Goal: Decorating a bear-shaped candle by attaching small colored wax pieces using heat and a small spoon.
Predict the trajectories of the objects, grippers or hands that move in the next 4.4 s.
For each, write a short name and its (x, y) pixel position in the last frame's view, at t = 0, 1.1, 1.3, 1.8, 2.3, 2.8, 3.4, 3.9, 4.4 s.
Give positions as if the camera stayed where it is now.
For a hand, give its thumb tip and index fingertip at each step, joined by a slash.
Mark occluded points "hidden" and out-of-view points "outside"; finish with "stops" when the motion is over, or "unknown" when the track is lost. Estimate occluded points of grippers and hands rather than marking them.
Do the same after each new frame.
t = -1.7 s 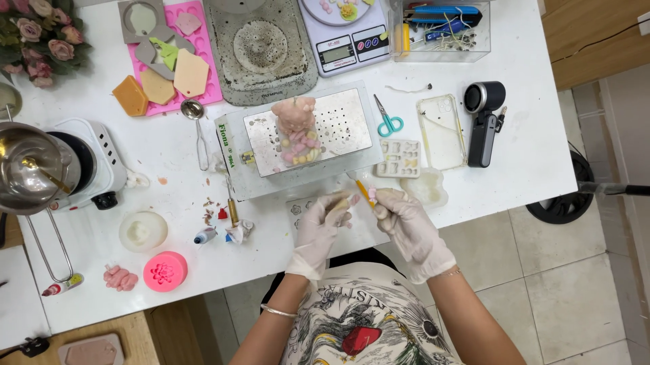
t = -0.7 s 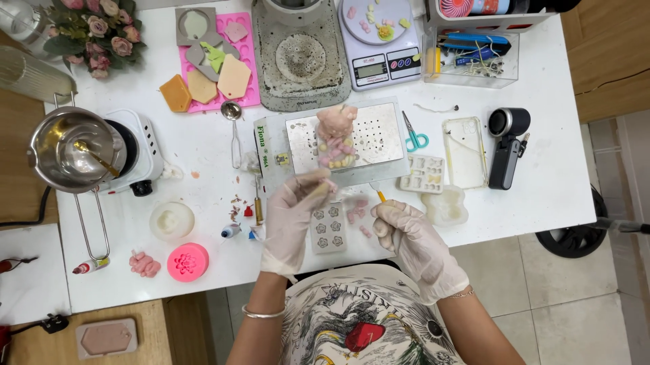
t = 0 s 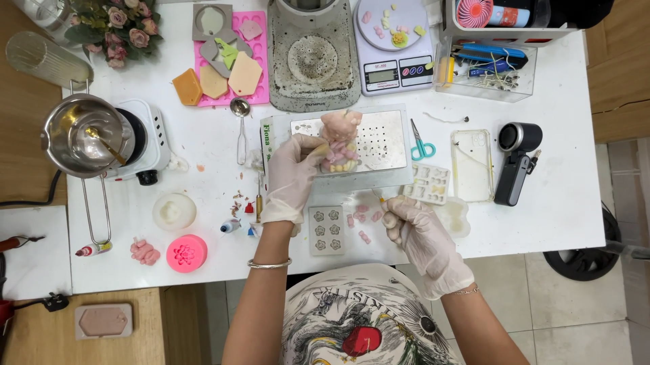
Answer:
small pink wax piece: (329, 149) (332, 146) (331, 146) (337, 148) (339, 149) (345, 148) (345, 148) hidden hidden
left hand: (326, 148)/(325, 149) (327, 141)/(321, 146) (327, 142)/(320, 145) (334, 149)/(326, 144) (336, 149)/(327, 146) (344, 149)/(325, 151) (341, 148)/(326, 151) (328, 143)/(323, 144) (350, 154)/(325, 149)

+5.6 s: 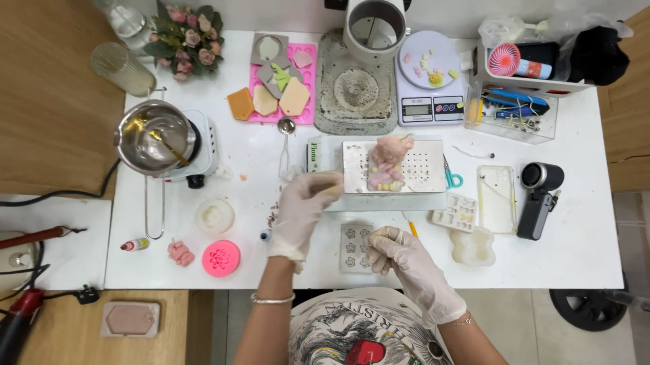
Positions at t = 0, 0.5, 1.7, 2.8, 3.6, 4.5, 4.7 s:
small gold spoon: (172, 149) (172, 149) (172, 149) (172, 149) (172, 149) (134, 142) (159, 126)
left hand: (337, 188)/(336, 177) (372, 175)/(370, 169) (374, 164)/(367, 162) (393, 176)/(369, 173) (236, 222)/(253, 218) (143, 219)/(152, 211) (160, 211)/(164, 206)
right hand: (376, 238)/(371, 243) (412, 258)/(403, 262) (420, 256)/(410, 257) (414, 253)/(407, 256) (284, 214)/(284, 220) (133, 130)/(135, 132) (156, 122)/(156, 123)

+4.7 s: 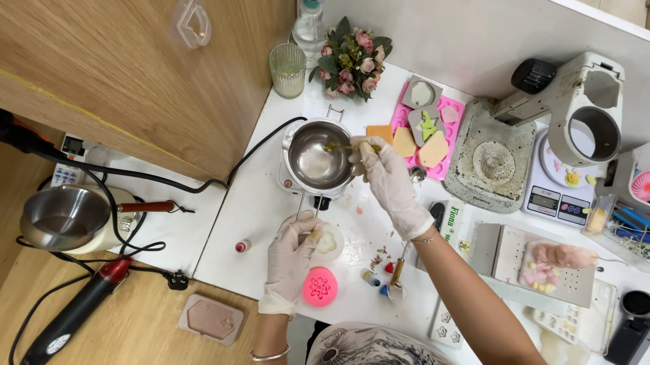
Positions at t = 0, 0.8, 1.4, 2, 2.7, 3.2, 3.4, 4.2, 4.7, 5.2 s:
small gold spoon: (351, 147) (353, 166) (369, 163) (393, 164) (399, 186) (402, 199) (402, 204) (366, 170) (338, 164) (338, 164)
small pink wax piece: hidden hidden (292, 207) (313, 192) (333, 189) (332, 184) (333, 183) (321, 193) (405, 224) (564, 267)
left hand: (319, 232)/(321, 226) (316, 233)/(317, 225) (288, 212)/(289, 194) (308, 196)/(314, 176) (317, 191)/(334, 178) (319, 190)/(337, 173) (320, 188)/(338, 170) (314, 193)/(329, 178) (398, 228)/(408, 214) (563, 278)/(553, 262)
right hand: (362, 147)/(352, 144) (384, 156)/(368, 159) (405, 155)/(388, 156) (446, 155)/(425, 158) (455, 188)/(428, 185) (466, 219)/(437, 205) (465, 225)/(436, 213) (396, 166)/(381, 165) (398, 215)/(397, 194) (574, 350)/(561, 334)

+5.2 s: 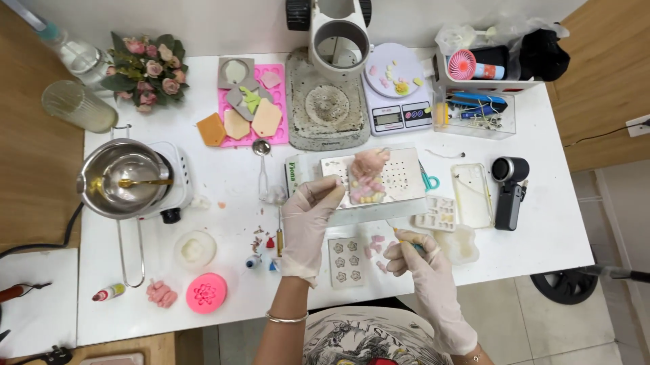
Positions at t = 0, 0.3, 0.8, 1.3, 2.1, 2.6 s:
small pink wax piece: (340, 182) (367, 179) (369, 179) stops
left hand: (338, 193)/(334, 182) (376, 191)/(368, 178) (374, 183)/(370, 176) (374, 179)/(369, 178) (382, 187)/(362, 177) (388, 201)/(374, 176)
right hand: (405, 245)/(399, 236) (443, 245)/(434, 237) (454, 238)/(445, 231) stops

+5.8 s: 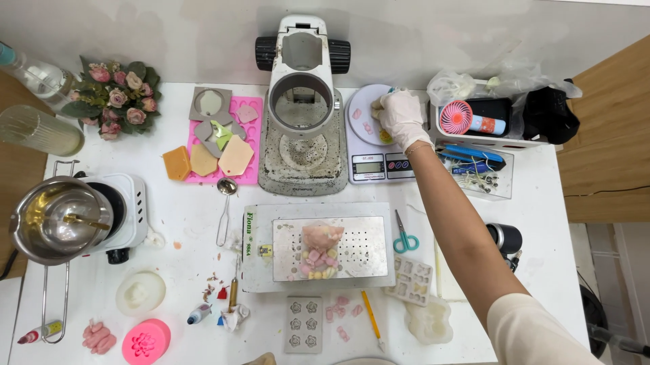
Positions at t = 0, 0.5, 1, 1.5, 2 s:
small pale yellow wax piece: (378, 112) (392, 103) (399, 102) (167, 340) (29, 320)
right hand: (373, 113)/(374, 105) (389, 103)/(389, 100) (399, 104)/(397, 101) (161, 361)/(159, 349) (82, 252)/(106, 224)

